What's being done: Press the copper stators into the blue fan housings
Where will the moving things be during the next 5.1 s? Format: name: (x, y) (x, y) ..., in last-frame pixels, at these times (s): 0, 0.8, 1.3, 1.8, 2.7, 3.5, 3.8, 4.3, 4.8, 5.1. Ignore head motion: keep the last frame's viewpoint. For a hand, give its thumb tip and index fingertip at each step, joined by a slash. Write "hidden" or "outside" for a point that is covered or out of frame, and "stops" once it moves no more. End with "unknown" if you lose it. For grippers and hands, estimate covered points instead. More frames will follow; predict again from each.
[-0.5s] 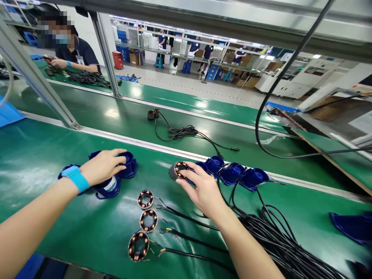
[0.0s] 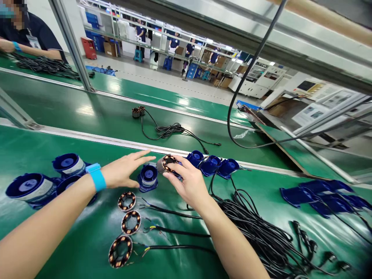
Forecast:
copper stator: (167, 164) (153, 176) (154, 181) (153, 178) (155, 180) (154, 181) (154, 181) (162, 172) (161, 169) (161, 169)
blue fan housing: (148, 177) (150, 181) (151, 183) (152, 179) (153, 183) (152, 183) (152, 182) (158, 175) (160, 171) (160, 171)
pair of copper stators with cables: (138, 112) (138, 112) (138, 112) (154, 111) (19, 154) stops
left hand: (142, 185)/(154, 160) (136, 167)/(143, 151) (150, 121)/(152, 105) (150, 119)/(153, 106) (105, 130)/(98, 115) (135, 124)/(133, 124) (146, 129)/(143, 128) (83, 124)/(89, 120) (18, 174)/(10, 182) (47, 168)/(49, 153)
right hand: (166, 173)/(163, 167) (147, 186)/(153, 171) (145, 191)/(154, 176) (143, 187)/(153, 172) (149, 189)/(152, 175) (147, 192)/(151, 175) (145, 193)/(152, 175) (156, 179)/(163, 166) (143, 191)/(138, 187) (137, 190)/(133, 187)

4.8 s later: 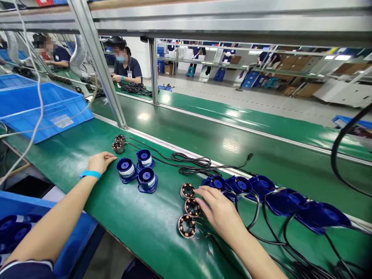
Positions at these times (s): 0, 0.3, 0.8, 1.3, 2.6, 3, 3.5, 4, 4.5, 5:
copper stator: (187, 191) (187, 191) (192, 186) (203, 190) (208, 200) (205, 204) (222, 217) (226, 215) (230, 213) (230, 213)
copper stator: (192, 207) (192, 207) (192, 207) (192, 207) (192, 207) (192, 207) (192, 207) (208, 222) (200, 219) (208, 226)
copper stator: (187, 226) (187, 226) (187, 226) (187, 226) (187, 226) (180, 239) (175, 255) stops
blue fan housing: (147, 181) (147, 181) (148, 180) (185, 182) (203, 205) (200, 208) (219, 221) (231, 217) stops
blue fan housing: (145, 160) (145, 160) (145, 160) (145, 160) (145, 160) (145, 160) (145, 160) (168, 189) (193, 225) (194, 225)
left hand: (118, 155)/(113, 159) (137, 156)/(137, 146) (150, 184)/(151, 166) (190, 188)/(187, 160) (207, 217)/(206, 176) (184, 253)/(192, 230) (156, 187)/(154, 166) (174, 194)/(180, 180) (199, 242)/(200, 193) (200, 240)/(201, 191)
right hand: (200, 198)/(194, 192) (193, 194)/(188, 191) (192, 187)/(188, 191) (213, 211)/(199, 194) (208, 215)/(209, 189) (198, 214)/(206, 201) (215, 226)/(215, 213) (208, 241)/(214, 213) (202, 234)/(201, 203) (220, 239)/(205, 213)

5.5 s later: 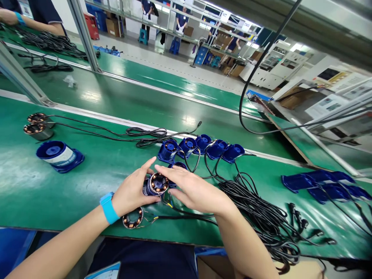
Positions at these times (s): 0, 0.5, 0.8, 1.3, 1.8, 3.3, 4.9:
copper stator: (159, 183) (161, 182) (158, 187) (152, 182) (152, 175) stops
copper stator: (133, 217) (133, 217) (133, 217) (133, 217) (132, 216) (139, 217) (171, 177)
blue fan housing: (151, 187) (151, 187) (152, 190) (149, 185) (151, 179) stops
blue fan housing: (59, 156) (59, 156) (59, 156) (59, 156) (81, 179) (136, 218) (171, 181)
left hand: (158, 198)/(154, 158) (156, 198)/(155, 158) (157, 203)/(154, 161) (75, 167)/(31, 142) (84, 183)/(78, 159) unknown
right hand: (171, 191)/(156, 167) (158, 194)/(156, 163) (150, 208)/(158, 177) (142, 190)/(149, 178) (128, 239)/(135, 204) (124, 241)/(139, 204) unknown

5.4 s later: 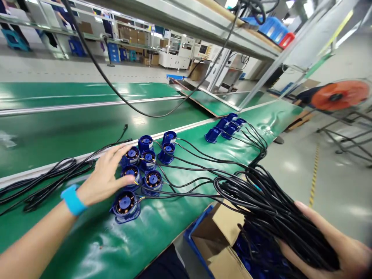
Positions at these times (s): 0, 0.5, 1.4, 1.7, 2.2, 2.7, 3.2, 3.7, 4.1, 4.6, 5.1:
copper stator: (131, 153) (146, 153) (162, 156) (162, 156) (162, 156) hidden hidden hidden hidden hidden hidden
copper stator: (153, 180) (157, 182) (155, 179) (153, 168) (158, 159) hidden hidden hidden hidden hidden hidden
blue fan housing: (131, 157) (146, 156) (163, 160) (163, 160) (163, 160) (171, 151) (178, 144) (179, 144) (178, 144) (177, 143) hidden
blue fan housing: (152, 184) (157, 186) (155, 184) (152, 172) (158, 163) (163, 163) hidden hidden hidden hidden hidden
blue fan housing: (130, 177) hidden hidden hidden hidden (164, 170) stops
blue fan housing: (126, 208) (130, 208) (133, 194) (134, 190) stops
blue fan housing with stator: (148, 160) (162, 162) (177, 168) (177, 168) (177, 168) (177, 168) (191, 159) (192, 159) (190, 159) (192, 157) (188, 156)
blue fan housing with stator: (145, 144) (145, 144) (145, 144) (145, 144) (145, 144) (145, 144) (177, 139) (177, 138) (177, 140) stops
blue fan housing with stator: (167, 153) (167, 153) (167, 153) (167, 153) (167, 153) (167, 153) (186, 151) stops
blue fan housing with stator: (170, 139) (170, 139) (170, 139) (170, 139) (170, 139) (170, 139) (170, 139) (170, 139) (170, 139) (170, 139) (197, 146)
bundle of black cables: hidden hidden (208, 229) (201, 230) (203, 223) (206, 220) (215, 219) (213, 213) (220, 209) (226, 207) (221, 194)
left hand: (135, 186)/(128, 150) (147, 206)/(160, 176) (160, 201)/(155, 171) (157, 177)/(152, 160) (158, 168)/(158, 152) (172, 159)/(181, 146) (179, 158)/(191, 147) (180, 157)/(189, 147) (181, 158)/(189, 147) (183, 160)/(187, 140) (168, 177)/(179, 150)

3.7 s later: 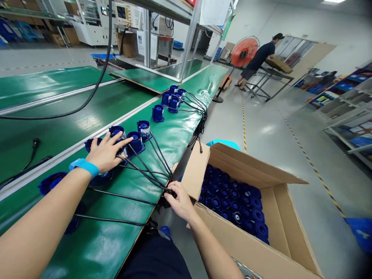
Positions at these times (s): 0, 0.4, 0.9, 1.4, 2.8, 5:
blue fan housing: (101, 178) (101, 178) (101, 178) (101, 178) (71, 183) hidden
blue fan housing: (73, 219) (73, 219) (73, 219) (73, 219) (67, 210) hidden
bundle of black cables: (170, 191) (175, 184) (179, 178) (177, 168) (193, 136) hidden
left hand: (123, 154)/(131, 138) (126, 154)/(131, 139) (127, 156)/(124, 132) (115, 181)/(119, 147) (81, 215)/(77, 180) outside
right hand: (167, 193)/(168, 195) (173, 182)/(174, 175) (173, 192)/(183, 161) (180, 167)/(180, 152) unknown

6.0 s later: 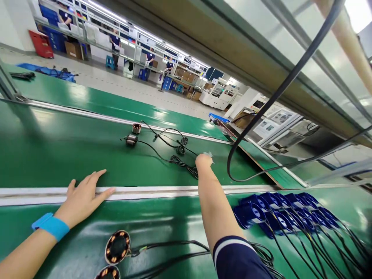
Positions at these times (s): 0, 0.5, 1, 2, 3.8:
copper stator with cable: (131, 140) (131, 140) (146, 146) (153, 177) (113, 265)
copper stator with cable: (137, 129) (137, 129) (137, 129) (137, 129) (191, 166)
left hand: (111, 187)/(105, 171) (127, 158)/(119, 150) (148, 145)/(141, 141) (151, 179)/(148, 175) outside
right hand: (191, 157)/(195, 155) (174, 161)/(176, 155) (195, 174)/(199, 172) (266, 271)/(254, 220) (190, 163)/(191, 164)

